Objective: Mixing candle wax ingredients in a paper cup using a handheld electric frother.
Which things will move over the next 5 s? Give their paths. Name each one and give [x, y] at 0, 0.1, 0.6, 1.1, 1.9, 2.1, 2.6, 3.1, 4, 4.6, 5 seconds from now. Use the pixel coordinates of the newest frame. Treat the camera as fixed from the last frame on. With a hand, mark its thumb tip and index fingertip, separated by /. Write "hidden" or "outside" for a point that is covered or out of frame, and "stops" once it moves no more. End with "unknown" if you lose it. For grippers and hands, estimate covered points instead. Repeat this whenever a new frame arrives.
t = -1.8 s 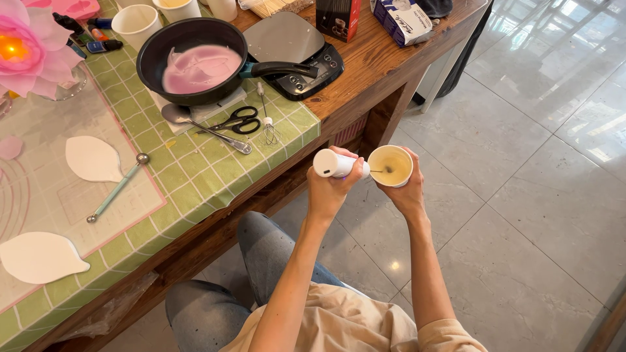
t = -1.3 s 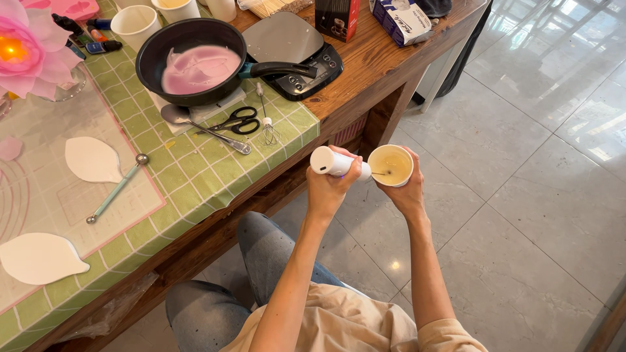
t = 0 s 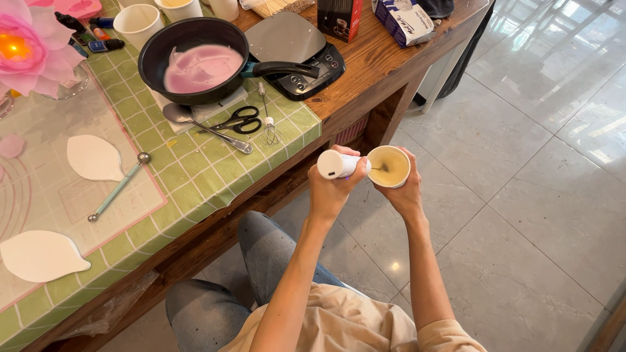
white handheld electric frother: [342, 165] [343, 165] [341, 166] [338, 165] [327, 166] [328, 167] [329, 168] [326, 169] [321, 168] stops
left hand: [368, 160]/[357, 158] [367, 160]/[357, 157] [364, 160]/[355, 160] [361, 160]/[351, 159] [350, 161]/[343, 158] [351, 162]/[344, 158] [352, 162]/[345, 160] [349, 162]/[343, 159] [343, 161]/[338, 159] stops

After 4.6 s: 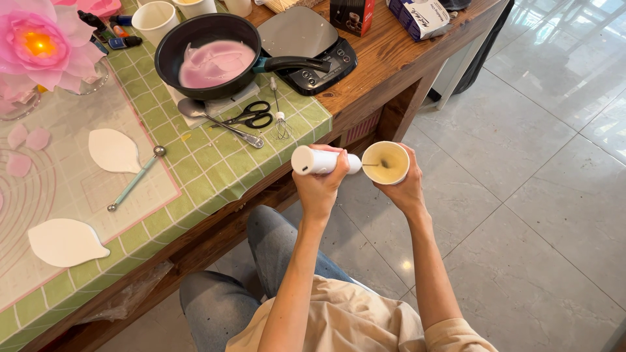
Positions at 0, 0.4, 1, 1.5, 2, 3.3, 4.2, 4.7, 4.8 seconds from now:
white handheld electric frother: [325, 161] [326, 162] [338, 159] stops
left hand: [347, 154]/[340, 152] [348, 156]/[340, 154] [363, 156]/[353, 154] [359, 153]/[349, 153] [360, 153]/[351, 153] [361, 156]/[353, 154] stops

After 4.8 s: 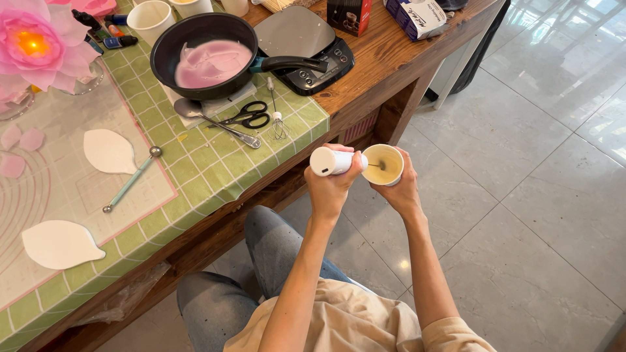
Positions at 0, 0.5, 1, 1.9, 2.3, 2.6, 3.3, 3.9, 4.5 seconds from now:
white handheld electric frother: [336, 161] [348, 156] [384, 152] [403, 119] [387, 112] [384, 106] [382, 99] [374, 97] [374, 106]
paper cup of pale yellow wax: [382, 165] [395, 161] [428, 171] [451, 151] [442, 136] [443, 131] [434, 119] [425, 117] [425, 127]
left hand: [363, 157]/[352, 153] [373, 150]/[362, 149] [403, 150]/[394, 152] [425, 122]/[415, 120] [409, 114]/[398, 109] [407, 111]/[397, 103] [404, 103]/[392, 95] [396, 101]/[383, 93] [395, 111]/[384, 101]
right hand: [367, 176]/[388, 148] [381, 171]/[402, 145] [413, 177]/[435, 159] [430, 156]/[461, 136] [421, 142]/[453, 121] [421, 136]/[452, 115] [416, 128]/[443, 104] [409, 126]/[435, 100] [409, 135]/[434, 111]

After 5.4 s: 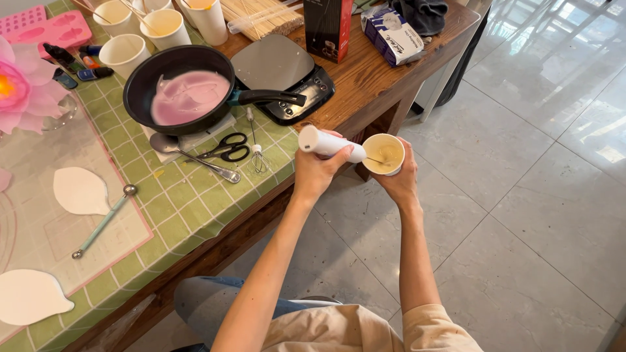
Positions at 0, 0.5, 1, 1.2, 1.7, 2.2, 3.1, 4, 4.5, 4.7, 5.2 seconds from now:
white handheld electric frother: [331, 145] [336, 148] [336, 148] [338, 149] [342, 153] [343, 152] [340, 152] [343, 154] stops
left hand: [351, 148]/[340, 139] [358, 152]/[346, 144] [357, 152]/[348, 142] [359, 154]/[350, 143] [364, 160]/[353, 149] [366, 157]/[355, 149] [362, 158]/[352, 149] [364, 159]/[355, 150] [365, 157]/[356, 149] stops
right hand: [366, 161]/[390, 138] [373, 168]/[396, 143] [371, 169]/[395, 145] [372, 170]/[394, 145] [372, 170]/[396, 145] [368, 170]/[391, 147] [367, 171]/[389, 148] [366, 172]/[389, 148] [363, 171]/[385, 148] stops

